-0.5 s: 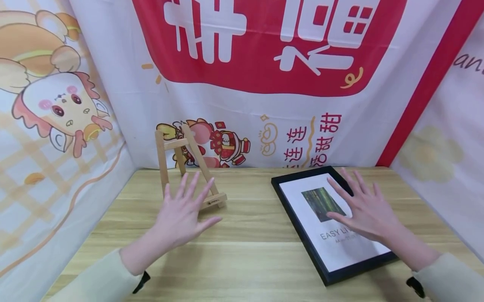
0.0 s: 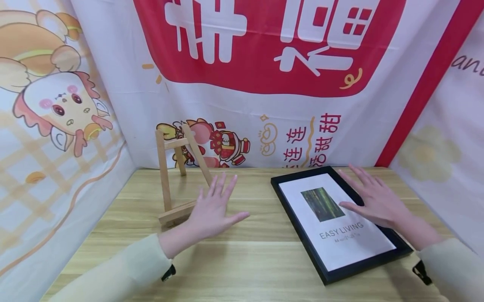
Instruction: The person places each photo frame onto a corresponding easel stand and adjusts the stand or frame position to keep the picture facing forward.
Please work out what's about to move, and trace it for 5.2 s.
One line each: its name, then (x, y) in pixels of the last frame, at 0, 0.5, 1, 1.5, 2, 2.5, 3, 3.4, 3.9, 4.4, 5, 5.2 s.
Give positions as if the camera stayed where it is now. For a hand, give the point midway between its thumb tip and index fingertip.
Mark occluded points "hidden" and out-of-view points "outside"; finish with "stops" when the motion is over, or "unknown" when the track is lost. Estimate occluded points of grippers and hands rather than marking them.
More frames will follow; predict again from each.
black photo frame: (337, 221) (337, 221) (337, 221) (337, 221) (337, 221) (336, 220) (334, 213) (328, 202) (311, 183) (282, 171) (239, 162) (225, 157)
left hand: (239, 193) (264, 200) (283, 210) (292, 222) (295, 223) (294, 223) (290, 217) (281, 209) (263, 188) (235, 181) (193, 178) (179, 175)
right hand: (335, 188) (341, 188) (349, 194) (358, 202) (356, 203) (356, 202) (357, 197) (354, 186) (345, 171) (322, 160) (281, 151) (269, 148)

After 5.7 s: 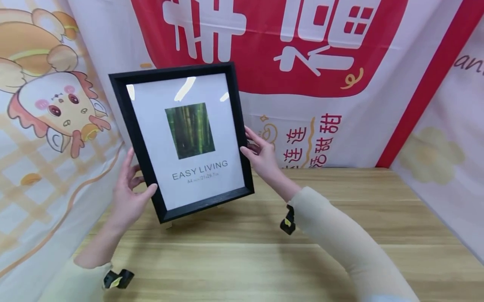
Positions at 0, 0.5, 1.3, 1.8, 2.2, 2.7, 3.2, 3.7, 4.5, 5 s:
black photo frame: (190, 144) (169, 137) (170, 151) (171, 152) (171, 152) (171, 152) (170, 152) (177, 152) (207, 149) (230, 147)
wooden easel stand: (186, 177) (186, 177) (186, 177) (186, 177) (186, 177) (186, 177) (186, 177) (192, 175) (216, 174) (236, 173)
left hand: (142, 166) (124, 160) (126, 170) (127, 169) (130, 183) (141, 205) (146, 207) (155, 208) (180, 204) (199, 201)
right hand: (239, 137) (222, 132) (215, 141) (215, 141) (218, 156) (220, 179) (221, 183) (228, 181) (252, 183) (272, 185)

